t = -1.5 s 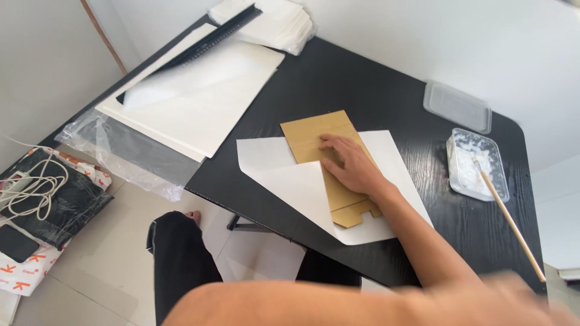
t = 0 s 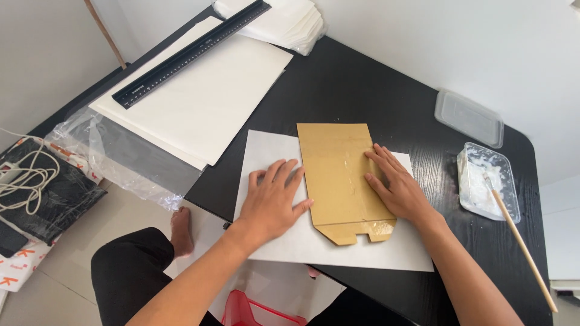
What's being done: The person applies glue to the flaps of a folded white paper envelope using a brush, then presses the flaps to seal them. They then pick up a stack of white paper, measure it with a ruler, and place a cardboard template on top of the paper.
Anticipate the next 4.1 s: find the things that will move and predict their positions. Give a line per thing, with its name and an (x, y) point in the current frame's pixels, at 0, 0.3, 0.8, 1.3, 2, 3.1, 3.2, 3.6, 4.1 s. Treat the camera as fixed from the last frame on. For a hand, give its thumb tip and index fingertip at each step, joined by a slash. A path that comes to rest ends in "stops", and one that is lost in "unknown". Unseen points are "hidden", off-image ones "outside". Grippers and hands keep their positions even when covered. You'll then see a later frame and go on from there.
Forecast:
left hand: (311, 200)/(302, 172) (304, 192)/(301, 178) (227, 148)/(224, 132) (317, 193)/(317, 179) (303, 181)/(307, 162) (304, 180)/(303, 162) (303, 178)/(303, 159) (303, 177)/(301, 163) (303, 177)/(300, 170)
right hand: (365, 175)/(363, 154) (371, 178)/(368, 157) (373, 181)/(371, 159) (381, 178)/(377, 161) (395, 186)/(390, 180) (386, 189)/(385, 180) (388, 189)/(386, 180) (383, 187)/(387, 179) (382, 189)/(382, 186)

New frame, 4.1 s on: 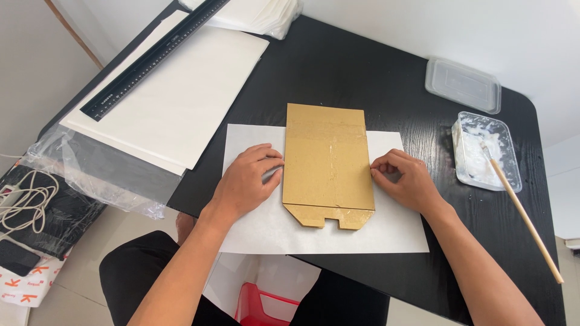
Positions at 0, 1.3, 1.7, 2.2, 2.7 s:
left hand: (285, 170)/(283, 163) (277, 166)/(283, 156) (280, 166)/(288, 156) (274, 168)/(285, 158) (273, 169)/(285, 158)
right hand: (372, 172)/(372, 168) (378, 167)/(374, 160) (384, 167)/(379, 159) (382, 168)/(375, 158) (379, 167)/(373, 157)

